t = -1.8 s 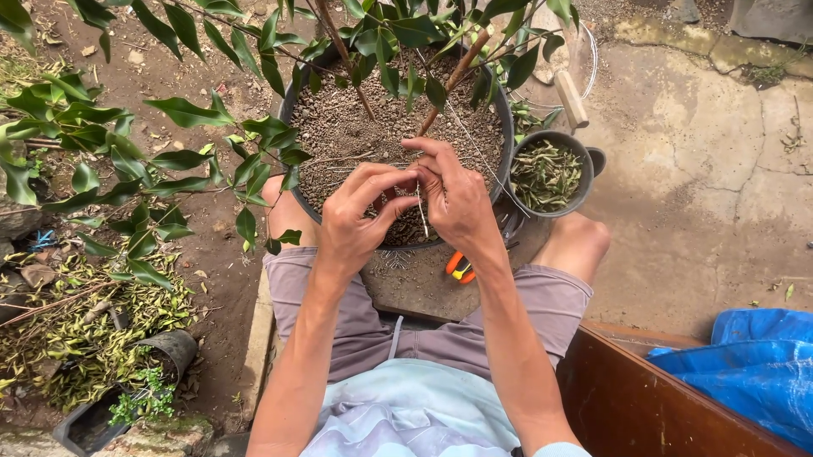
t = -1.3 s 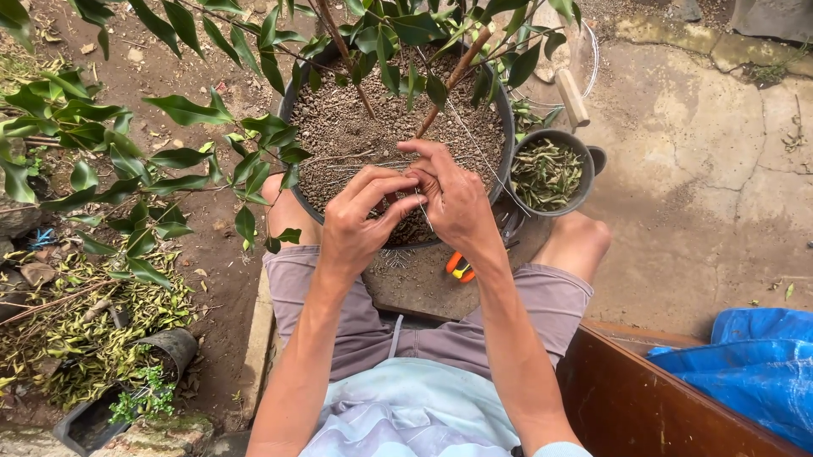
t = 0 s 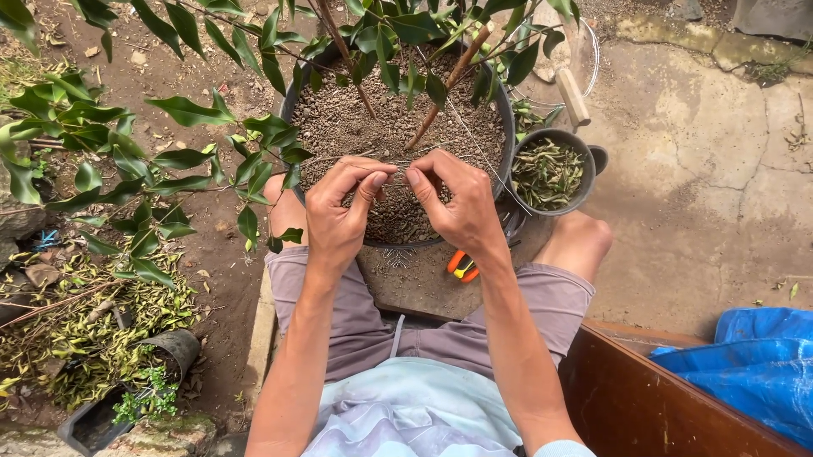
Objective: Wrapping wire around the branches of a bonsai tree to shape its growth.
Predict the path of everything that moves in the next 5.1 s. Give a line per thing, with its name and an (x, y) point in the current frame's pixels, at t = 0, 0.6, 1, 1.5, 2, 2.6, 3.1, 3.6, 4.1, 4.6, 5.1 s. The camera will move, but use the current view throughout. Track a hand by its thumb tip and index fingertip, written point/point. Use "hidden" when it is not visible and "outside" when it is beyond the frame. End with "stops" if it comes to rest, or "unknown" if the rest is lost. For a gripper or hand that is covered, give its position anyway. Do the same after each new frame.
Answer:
left hand: (380, 169)/(394, 171) (381, 171)/(399, 181) (384, 173)/(398, 183) (391, 178)/(396, 170) (398, 182)/(395, 177) (401, 182)/(397, 179) (385, 176)/(388, 167) (385, 173)/(381, 166) (386, 176)/(386, 168) (372, 163)/(383, 161) (374, 167)/(390, 169)
right hand: (408, 168)/(403, 180) (410, 171)/(405, 183) (409, 173)/(406, 185) (408, 174)/(411, 190) (410, 175)/(416, 195) (413, 174)/(417, 194) (409, 172)/(412, 189) (410, 173)/(411, 187) (411, 164)/(403, 163) (411, 166)/(404, 158) (411, 171)/(399, 170)

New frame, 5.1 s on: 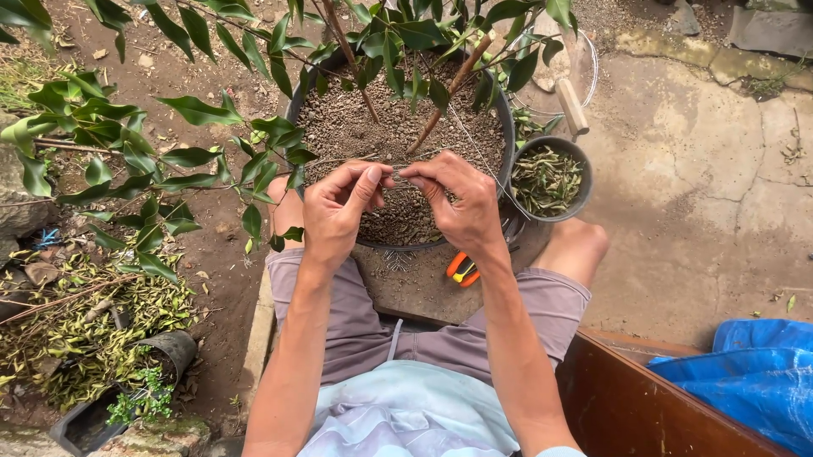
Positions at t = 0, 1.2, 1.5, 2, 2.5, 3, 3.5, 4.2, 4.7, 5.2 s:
short piece of thin silver wire: (394, 174) (401, 167) (406, 166) (415, 170) (392, 171) (401, 172) (407, 178) (397, 172) (394, 181) (409, 180)
left hand: (377, 169)/(392, 172) (374, 165)/(392, 169) (385, 171)/(397, 170) (408, 191)/(409, 198) (377, 172)/(384, 185) (388, 177)/(391, 184) (400, 183)/(403, 173) (389, 174)/(391, 175) (381, 167)/(387, 178) (403, 179)/(403, 179)
right hand: (413, 174)/(401, 173) (419, 164)/(410, 158) (417, 165)/(412, 157) (425, 166)/(428, 155) (405, 177)/(397, 168) (420, 169)/(411, 162) (415, 175)/(410, 171) (401, 175)/(403, 170) (398, 192)/(401, 195) (407, 187)/(409, 187)

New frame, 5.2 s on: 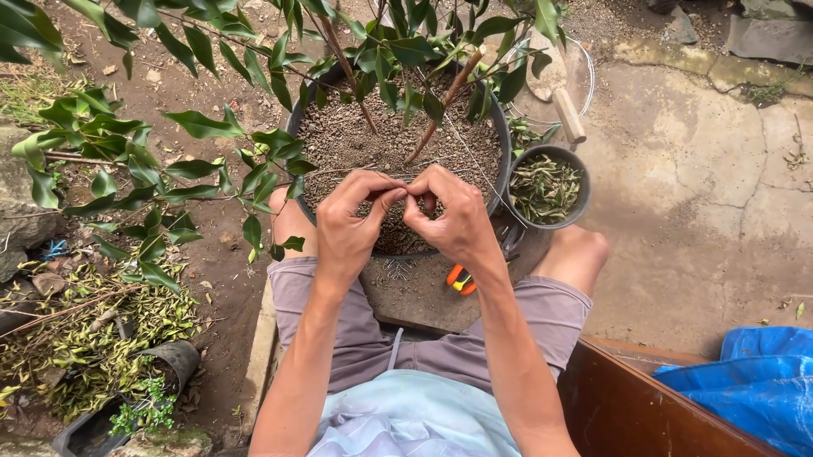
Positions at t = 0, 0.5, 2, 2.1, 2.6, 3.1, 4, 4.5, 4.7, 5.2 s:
short piece of thin silver wire: (406, 189) (401, 186) (395, 186) (395, 187) (396, 191) (395, 193) (390, 190) (387, 184) (389, 183) (381, 187)
left hand: (400, 189)/(400, 189) (396, 187)/(394, 185) (387, 181)/(389, 186) (387, 179)/(387, 188) (386, 183)/(390, 192) (387, 184)/(389, 196) (379, 177)/(387, 192) (380, 178)/(381, 178) (384, 182)/(385, 181) (365, 173)/(375, 178)
right hand: (405, 196)/(406, 197) (405, 197)/(408, 196) (400, 199)/(401, 195) (402, 201)/(402, 198) (404, 202)/(404, 203) (405, 205)/(405, 209) (396, 201)/(392, 196) stops

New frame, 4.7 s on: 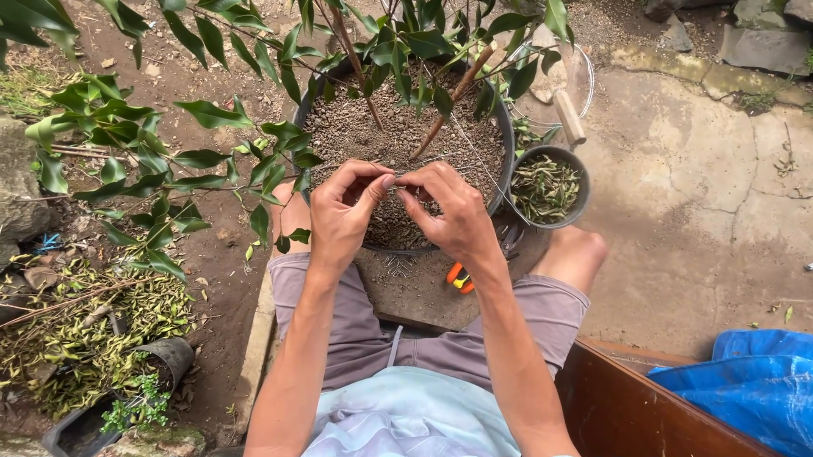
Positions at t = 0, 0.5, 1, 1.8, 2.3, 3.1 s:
short piece of thin silver wire: (395, 178) (388, 182) (384, 184) stops
left hand: (391, 176)/(392, 175) (372, 167)/(382, 173) (376, 168)/(382, 175) (376, 169)/(384, 176) (375, 168)/(379, 169) (362, 167)/(370, 169)

